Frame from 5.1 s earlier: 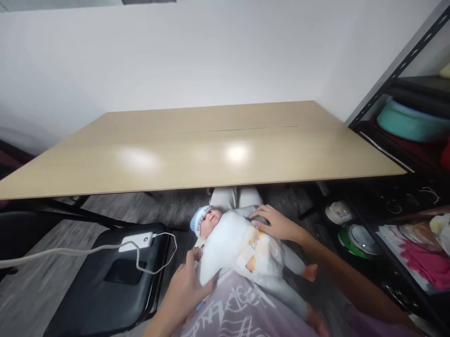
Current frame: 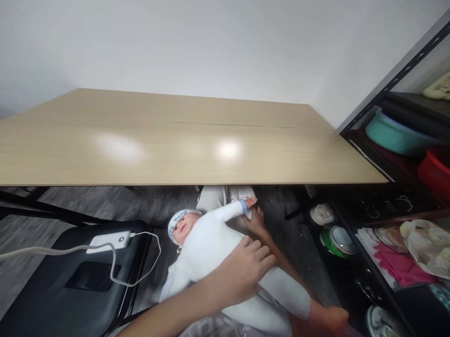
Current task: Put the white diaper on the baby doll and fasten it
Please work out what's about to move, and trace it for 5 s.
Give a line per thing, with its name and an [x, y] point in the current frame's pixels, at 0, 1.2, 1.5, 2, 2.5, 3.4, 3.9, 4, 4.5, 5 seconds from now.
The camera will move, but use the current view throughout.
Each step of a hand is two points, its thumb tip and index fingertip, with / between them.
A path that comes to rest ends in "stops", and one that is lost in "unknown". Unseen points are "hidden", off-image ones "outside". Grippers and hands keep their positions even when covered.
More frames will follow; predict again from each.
baby doll in white outfit: [218, 253] [213, 278] [239, 268] [252, 205] [243, 180] [230, 134] [227, 119] stops
left hand: [263, 282]/[270, 266] [180, 291]/[167, 268] [200, 276]/[195, 252] [216, 200]/[213, 187] [201, 176]/[195, 169] [199, 134]/[195, 128] [198, 123]/[193, 117] [198, 123]/[193, 117] [196, 123]/[191, 116] [190, 125]/[188, 120]
right hand: [243, 214]/[248, 202] [220, 227]/[209, 218] [249, 216]/[234, 208] [271, 181]/[269, 176] [274, 174]/[275, 171] [252, 134]/[254, 131] [244, 122]/[250, 120] [244, 121]/[249, 119] [247, 124]/[252, 116] [258, 127]/[260, 123]

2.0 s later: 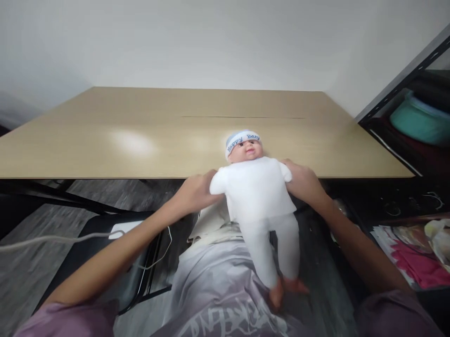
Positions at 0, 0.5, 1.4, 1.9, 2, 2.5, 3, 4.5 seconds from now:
baby doll in white outfit: [259, 198] [250, 174] [237, 126] [234, 110] [234, 110] [234, 108] [234, 109] [234, 111]
left hand: [223, 193]/[219, 180] [208, 169]/[202, 162] [205, 126]/[202, 121] [204, 115]/[200, 110] [204, 115]/[199, 110] [202, 115]/[198, 109] [197, 118]/[194, 113] unknown
right hand: [279, 174]/[277, 169] [283, 167]/[283, 164] [260, 126]/[262, 122] [252, 113]/[258, 110] [251, 112]/[257, 109] [255, 115]/[260, 106] [266, 118]/[269, 114] [272, 114]/[272, 117]

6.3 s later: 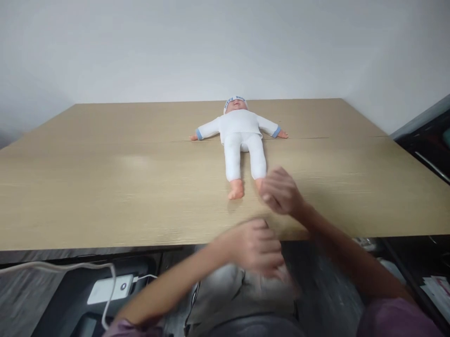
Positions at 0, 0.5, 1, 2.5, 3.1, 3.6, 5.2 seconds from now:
baby doll in white outfit: [241, 129] [241, 129] [241, 129] [241, 129] [241, 129] [241, 129] [245, 117]
white diaper: hidden [264, 267] [270, 271] [265, 283] [256, 266] [248, 225] hidden
left hand: [286, 285]/[268, 264] [265, 290]/[262, 287] [280, 261]/[269, 262] [267, 317]/[246, 278] [254, 297]/[250, 275] [230, 187]/[246, 172] [259, 120]/[261, 103]
right hand: [266, 200]/[267, 207] [275, 266]/[271, 258] [277, 262]/[277, 258] [295, 309]/[299, 279] [246, 240]/[242, 214] [241, 226]/[237, 203] unknown

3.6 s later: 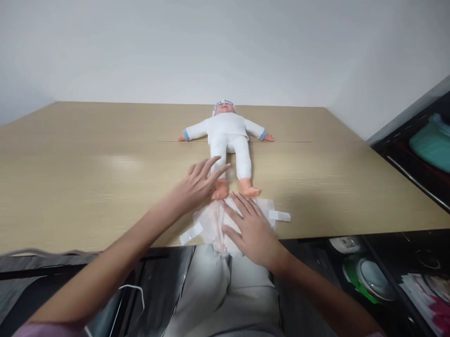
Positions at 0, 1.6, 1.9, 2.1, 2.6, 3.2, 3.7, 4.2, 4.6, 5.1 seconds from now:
baby doll in white outfit: [228, 132] [228, 117] [225, 116] [222, 123] [223, 130] [223, 130] [222, 130] [225, 145] stops
white diaper: [232, 227] hidden hidden hidden [223, 168] [223, 168] [223, 168] [223, 168] [224, 164] [223, 134]
left hand: [214, 187]/[230, 171] [237, 118]/[240, 103] [235, 117]/[239, 101] [237, 135]/[239, 119] [212, 168]/[219, 153] [185, 180]/[210, 169] [189, 180]/[209, 172] [198, 174]/[210, 172] [209, 175]/[208, 172] [211, 117]/[206, 122]

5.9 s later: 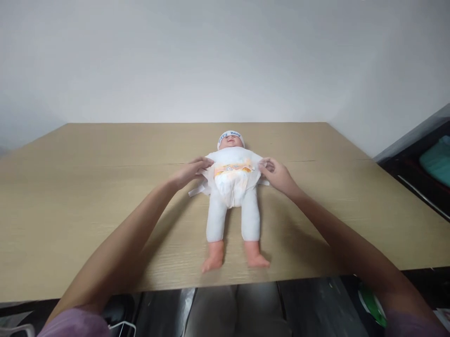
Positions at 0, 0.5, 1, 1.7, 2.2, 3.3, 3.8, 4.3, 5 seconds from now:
white diaper: [233, 182] [235, 189] [235, 191] [233, 190] [230, 185] [231, 191] [231, 190] [236, 188] [233, 185]
left hand: [212, 164]/[212, 166] [255, 173]/[251, 170] [257, 181]/[252, 169] [247, 185]/[252, 154] [208, 182]/[204, 171] [223, 162]/[222, 175] [218, 169]/[215, 167] [218, 169]/[210, 167] [230, 205]/[221, 207]
right hand: [258, 166]/[259, 166] [264, 183]/[270, 183] [262, 179]/[270, 185] [246, 175]/[247, 171] [249, 189]/[242, 171] [216, 174]/[213, 154] [221, 167]/[215, 157] [233, 166]/[223, 158] [243, 205]/[246, 207]

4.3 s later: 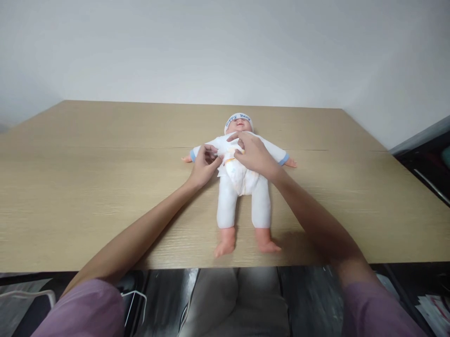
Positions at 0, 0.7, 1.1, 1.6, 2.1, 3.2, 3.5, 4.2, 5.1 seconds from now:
baby doll in white outfit: [240, 156] [240, 156] [240, 156] [240, 156] [240, 156] [240, 156] [240, 156] [237, 153] outside
white diaper: [241, 175] [238, 172] [239, 170] [238, 170] [239, 172] [239, 173] [239, 172] [239, 173] outside
left hand: [224, 155]/[215, 153] [236, 192]/[226, 194] [234, 189]/[225, 194] [233, 189]/[229, 190] [231, 183]/[220, 176] [229, 182]/[226, 183] [210, 179]/[208, 173] [212, 152]/[204, 144] outside
right hand: [240, 152]/[229, 144] [249, 193]/[252, 195] [244, 198]/[244, 193] [243, 198]/[245, 191] [250, 183]/[257, 182] [253, 184]/[252, 184] [274, 184]/[269, 177] [260, 152]/[261, 139] outside/[267, 312]

